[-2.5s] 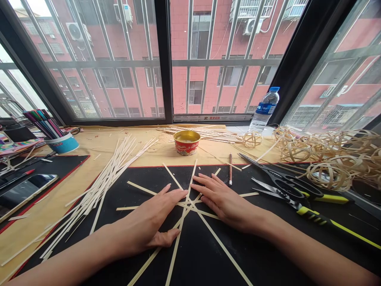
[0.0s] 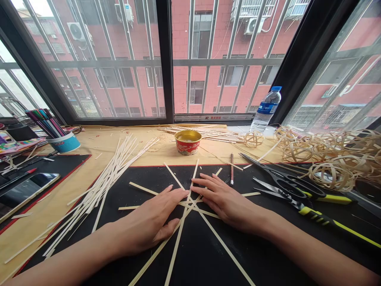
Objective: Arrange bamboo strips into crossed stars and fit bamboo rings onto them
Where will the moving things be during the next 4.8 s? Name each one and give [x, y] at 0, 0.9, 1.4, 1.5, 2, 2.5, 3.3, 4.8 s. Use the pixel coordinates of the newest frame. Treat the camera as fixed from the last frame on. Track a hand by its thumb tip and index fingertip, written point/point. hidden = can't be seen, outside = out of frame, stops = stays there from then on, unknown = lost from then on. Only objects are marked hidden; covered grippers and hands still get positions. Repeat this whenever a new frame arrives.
red pencil: [232, 169] [232, 169] [232, 169] [232, 169] [232, 164] [233, 170] [218, 165] [218, 165]
left hand: [175, 221]/[190, 196] [178, 219]/[188, 207] [175, 219]/[191, 203] [176, 220]/[190, 204] [175, 220]/[194, 206] [177, 220]/[197, 202] [177, 221]/[198, 206] [180, 225]/[185, 191]
right hand: [203, 201]/[188, 192] [202, 201]/[187, 192] [203, 199]/[192, 186] [203, 197]/[193, 187] [226, 184]/[218, 182] [258, 180]/[255, 184] [253, 199]/[250, 200] [206, 189]/[208, 186]

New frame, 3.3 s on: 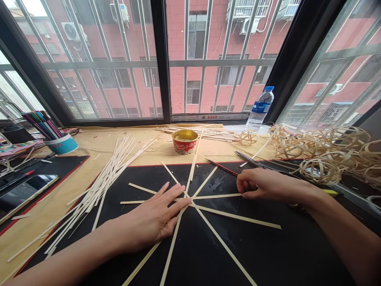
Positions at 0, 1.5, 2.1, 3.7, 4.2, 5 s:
left hand: [174, 217]/[194, 202] [177, 220]/[182, 188] [175, 218]/[193, 205] [173, 218]/[192, 206] [172, 219]/[192, 207] [172, 222]/[192, 209]
right hand: [246, 194]/[244, 195] [202, 187]/[204, 183] [207, 184]/[214, 181] unknown

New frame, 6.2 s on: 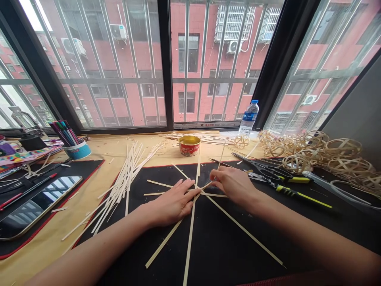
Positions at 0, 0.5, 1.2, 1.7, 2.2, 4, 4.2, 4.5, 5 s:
red pencil: [220, 163] [220, 163] [220, 163] [220, 163] [224, 163] [235, 156] stops
left hand: [192, 204]/[203, 192] [193, 204]/[202, 191] [193, 204]/[202, 191] [193, 204]/[202, 192] [191, 197]/[197, 182] [180, 189]/[187, 185] [167, 187]/[171, 186] [158, 185]/[158, 186] [162, 178]/[159, 180]
right hand: [213, 182]/[213, 181] [217, 183]/[216, 187] [219, 182]/[212, 185] [217, 182]/[209, 185] [233, 164]/[230, 165] unknown

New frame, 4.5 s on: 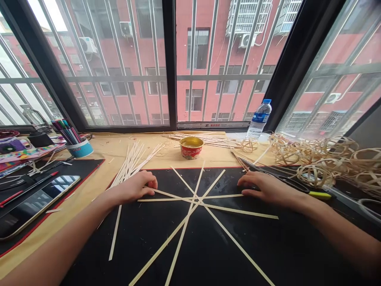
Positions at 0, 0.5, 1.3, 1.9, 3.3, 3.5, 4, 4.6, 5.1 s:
bamboo strip star: [198, 200] [197, 200] [201, 135] hidden [196, 193] [194, 198] stops
left hand: [153, 191]/[154, 192] [158, 185]/[154, 187] [103, 123]/[104, 122] unknown
right hand: [242, 192]/[239, 188] [242, 191]/[249, 195] [350, 126]/[329, 123] outside [246, 171]/[245, 176] [232, 181]/[234, 184] [232, 188]/[238, 190] [227, 193]/[224, 190] [211, 213]/[208, 206]

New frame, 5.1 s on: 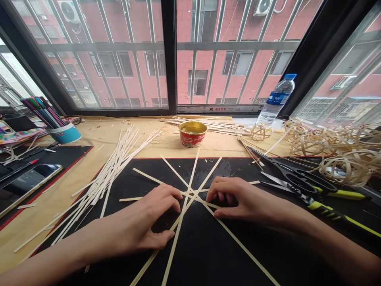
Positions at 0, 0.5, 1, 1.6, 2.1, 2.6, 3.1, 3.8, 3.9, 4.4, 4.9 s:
left hand: [170, 233]/[183, 222] [164, 228]/[188, 228] [169, 225]/[187, 224] [168, 224]/[189, 220] [168, 224]/[185, 224] [168, 223]/[191, 220] [166, 223]/[189, 222] [173, 220]/[188, 192] [173, 216]/[187, 189] [161, 189]/[177, 180] [160, 187]/[176, 182]
right hand: [213, 217]/[210, 206] [216, 211]/[208, 205] [215, 210]/[204, 199] [214, 211]/[201, 196] [215, 210]/[201, 199] [214, 210]/[200, 199] [214, 209]/[199, 199] [214, 210]/[197, 197] [213, 210]/[198, 197] [216, 206]/[216, 202] [219, 204]/[225, 209]

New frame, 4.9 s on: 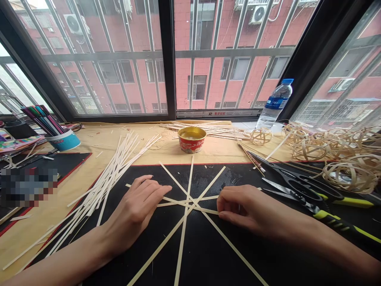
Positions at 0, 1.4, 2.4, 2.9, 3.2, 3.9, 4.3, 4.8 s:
bamboo strip star: [190, 203] [189, 195] [199, 214] [199, 214] [198, 213] [197, 210] [196, 203] [199, 210]
yellow-handled pliers: [321, 214] [321, 214] [311, 199] [341, 201] outside stops
black scissors: [292, 178] [292, 178] [288, 176] [309, 177] [339, 184] stops
left hand: [158, 197]/[174, 192] [196, 205]/[175, 199] [198, 251]/[208, 227] [195, 249]/[206, 229] [180, 233]/[200, 221] [161, 198]/[170, 204] [157, 195]/[167, 199] [191, 222]/[207, 208]
right hand: [220, 215]/[226, 220] [238, 233]/[239, 226] [298, 199]/[286, 185] [321, 191]/[310, 187] [257, 199]/[256, 201] [256, 229]/[255, 227] [261, 234]/[258, 224] [255, 214]/[248, 208]

